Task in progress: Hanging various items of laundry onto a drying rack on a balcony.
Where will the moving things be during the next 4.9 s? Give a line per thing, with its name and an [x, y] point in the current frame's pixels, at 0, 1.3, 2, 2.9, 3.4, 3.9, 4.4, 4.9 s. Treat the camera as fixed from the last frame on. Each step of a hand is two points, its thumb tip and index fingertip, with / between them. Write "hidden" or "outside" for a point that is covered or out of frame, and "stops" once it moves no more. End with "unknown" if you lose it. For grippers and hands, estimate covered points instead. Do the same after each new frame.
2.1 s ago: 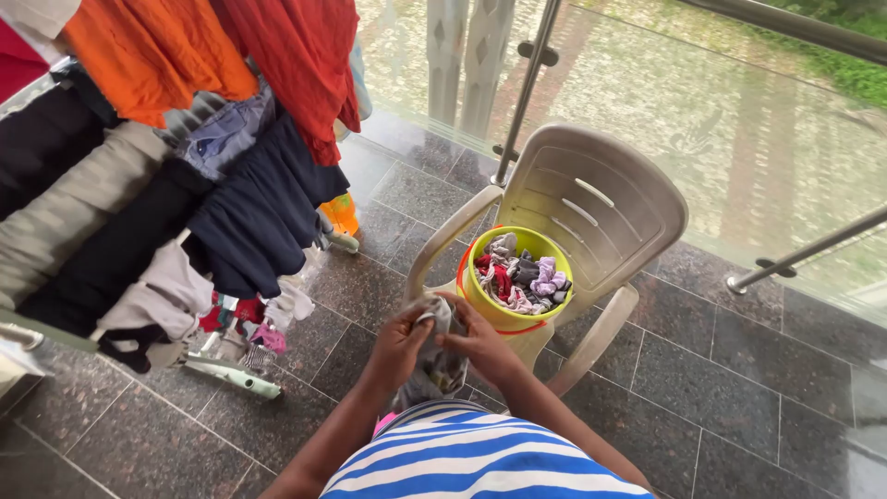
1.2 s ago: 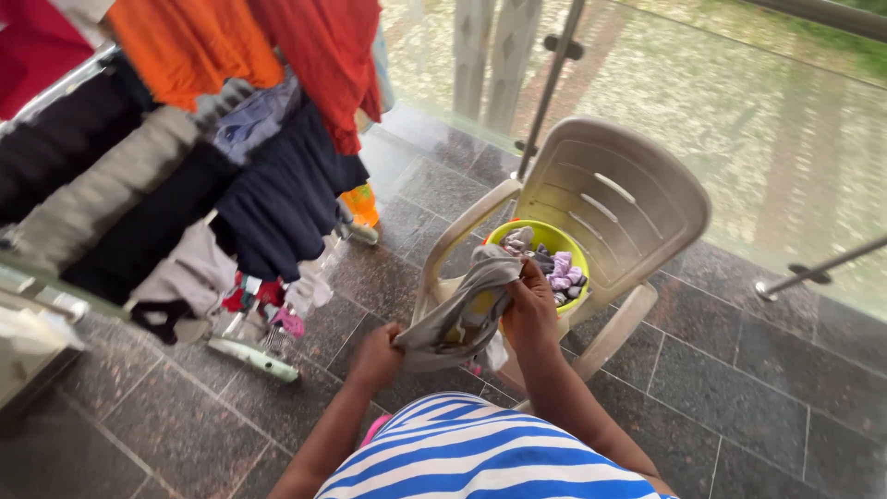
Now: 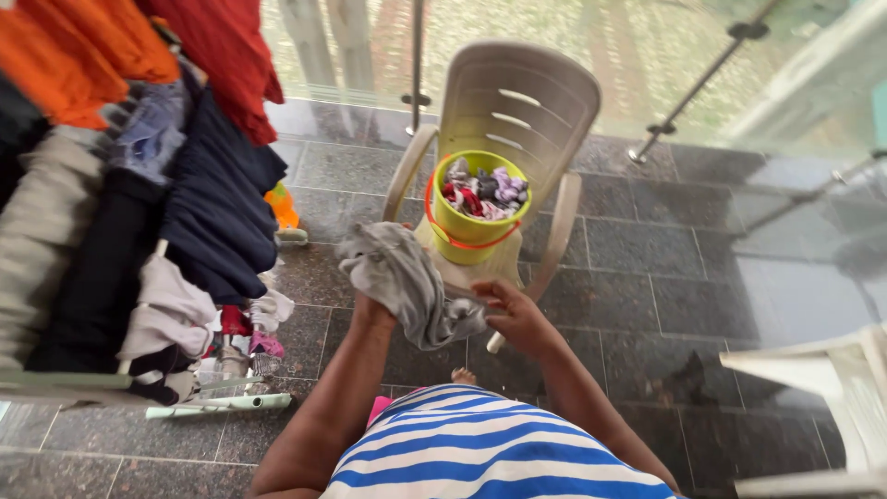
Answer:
small grey shirt with red collar: [405, 284] [710, 339] [792, 376] [825, 256] [789, 235] [835, 195] outside outside
left hand: [390, 248]/[405, 232] [645, 298]/[660, 298] [684, 294]/[699, 298] [764, 251]/[765, 251] [804, 209]/[806, 214] [821, 176]/[811, 175] [860, 174]/[860, 164] [831, 181]/[833, 180]
right hand: [484, 317]/[474, 288] [802, 348]/[784, 328] outside outside [839, 243]/[829, 238] outside/[884, 188] outside outside

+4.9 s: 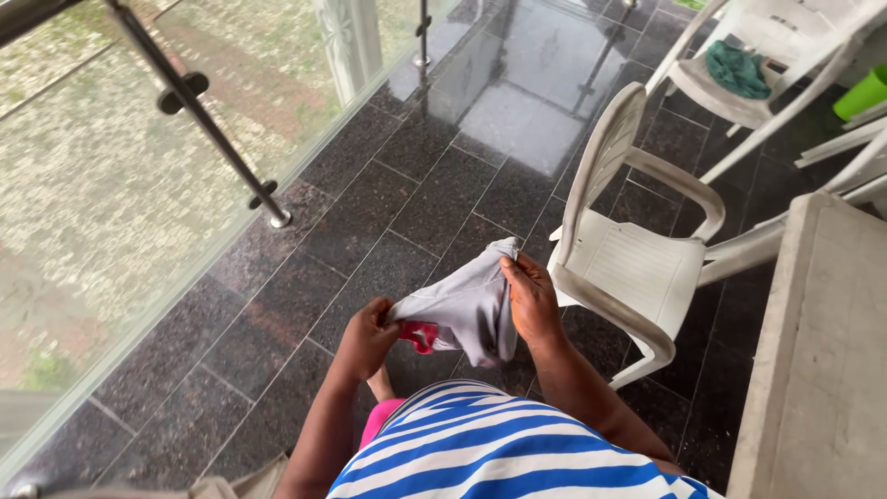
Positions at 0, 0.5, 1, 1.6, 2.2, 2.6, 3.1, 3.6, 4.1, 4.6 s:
small grey shirt with red collar: [462, 305] [393, 229] [372, 180] [370, 177] [396, 116] [427, 99] [479, 76] [510, 50] [493, 21] outside
left hand: [400, 323]/[400, 312] [334, 206]/[342, 207] [316, 206]/[331, 205] [334, 137]/[341, 132] [382, 80]/[385, 78] [441, 81]/[443, 76] [465, 84]/[467, 74] [461, 67]/[463, 62] [436, 19]/[443, 25] outside
right hand: [508, 261]/[496, 256] [471, 187]/[467, 188] [433, 147]/[422, 135] [427, 146]/[422, 140] [443, 107]/[437, 103] [445, 82]/[437, 81] [505, 40]/[499, 42] [579, 7]/[580, 6] outside outside

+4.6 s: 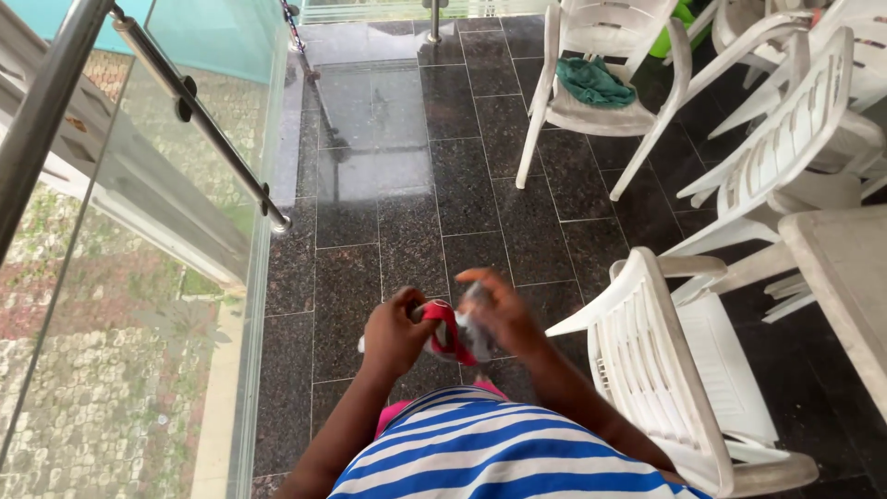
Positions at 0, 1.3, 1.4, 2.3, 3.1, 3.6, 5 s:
small grey shirt with red collar: [450, 333] [505, 162] [508, 168] [481, 116] [422, 98] [419, 88] [492, 14]
left hand: [434, 317]/[423, 310] [470, 147]/[465, 148] [475, 141]/[468, 137] [425, 100]/[420, 94] [378, 64]/[384, 63] [420, 61]/[426, 62] outside
right hand: [473, 305]/[463, 283] [562, 136]/[550, 126] [568, 140]/[557, 129] [535, 104]/[527, 97] [468, 78]/[458, 73] [424, 85]/[418, 80] [523, 4]/[516, 8]

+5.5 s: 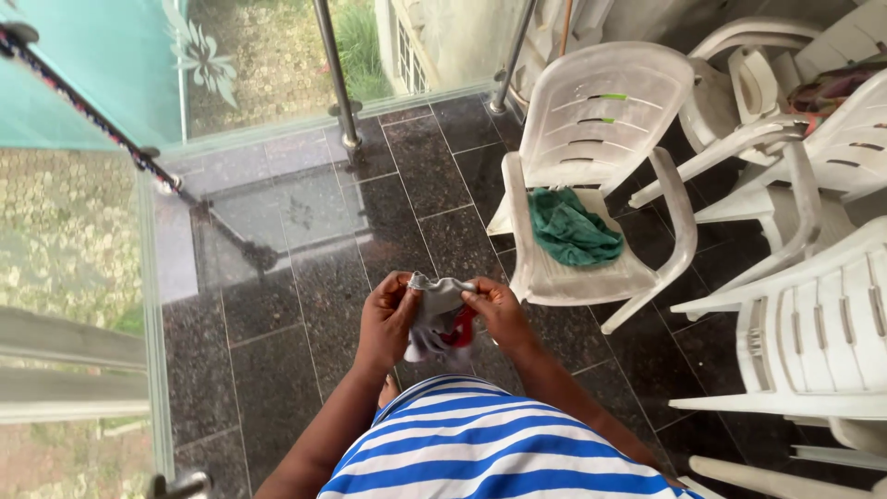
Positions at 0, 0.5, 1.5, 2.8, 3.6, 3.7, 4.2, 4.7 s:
small grey shirt with red collar: [439, 317] [399, 255] [435, 149] [435, 55] [370, 20] [368, 18] outside outside
left hand: [418, 288]/[424, 287] [396, 244]/[403, 239] [420, 157]/[413, 161] [373, 81]/[371, 74] [291, 37]/[294, 35] [289, 35]/[294, 34] outside outside
right hand: [466, 295]/[460, 295] [410, 257]/[408, 222] [454, 130]/[452, 127] [476, 7]/[476, 1] outside outside outside outside

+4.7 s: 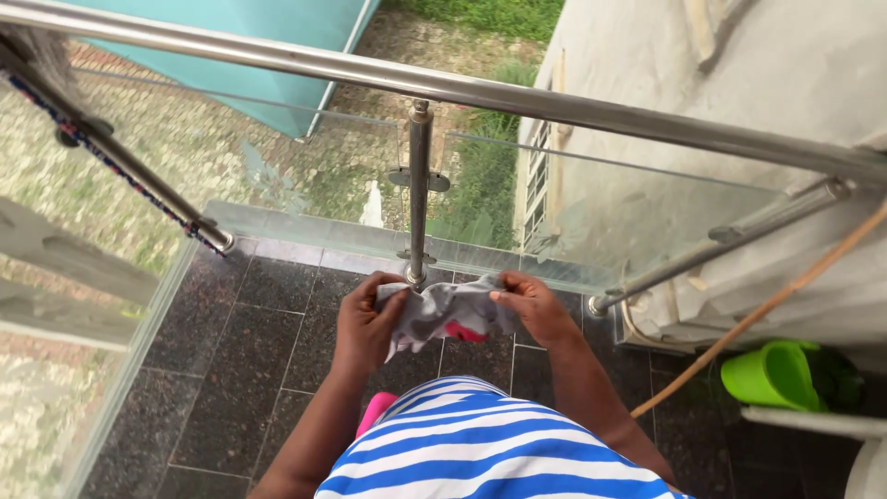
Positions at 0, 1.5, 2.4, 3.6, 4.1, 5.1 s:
small grey shirt with red collar: [443, 312] [385, 259] [335, 224] [380, 206] [340, 218] [217, 346]
left hand: [404, 291]/[408, 287] [379, 241]/[380, 235] [320, 203]/[329, 205] [377, 243]/[368, 240] [323, 297]/[315, 301] [183, 479]/[188, 474]
right hand: [495, 296]/[491, 289] [396, 228]/[394, 229] [338, 204]/[332, 199] [372, 141]/[365, 136] [339, 137]/[332, 133] [211, 206]/[200, 208]

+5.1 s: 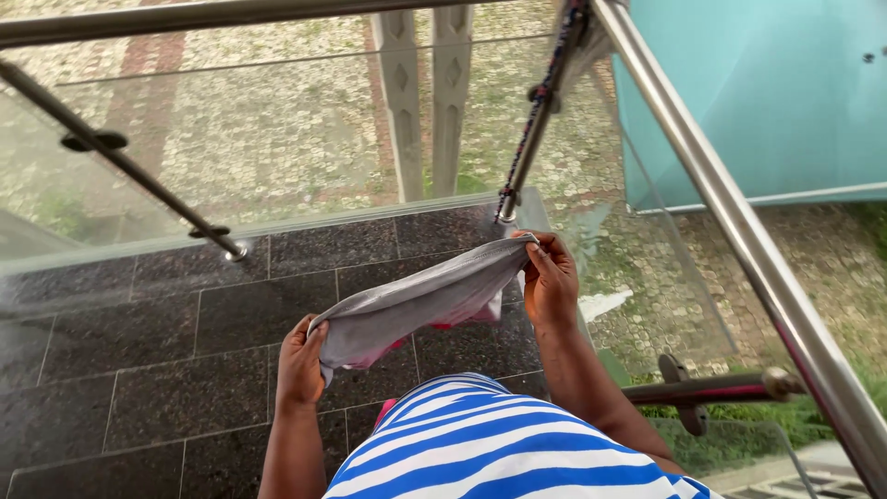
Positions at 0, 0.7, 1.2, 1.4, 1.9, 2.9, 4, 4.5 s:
small grey shirt with red collar: [423, 302] [380, 340] [371, 290] [375, 262] [387, 257] [304, 302] [103, 415] [95, 437]
left hand: [323, 324]/[327, 325] [340, 317]/[351, 309] [340, 267]/[352, 262] [344, 257]/[354, 256] [371, 275]/[364, 275] [193, 390]/[204, 387] outside outside
right hand: [534, 243]/[528, 236] [402, 272]/[396, 275] [388, 271]/[382, 275] [389, 235]/[382, 239] [383, 210]/[378, 215] [327, 177]/[324, 178] [158, 292]/[154, 289] [69, 294]/[55, 306]

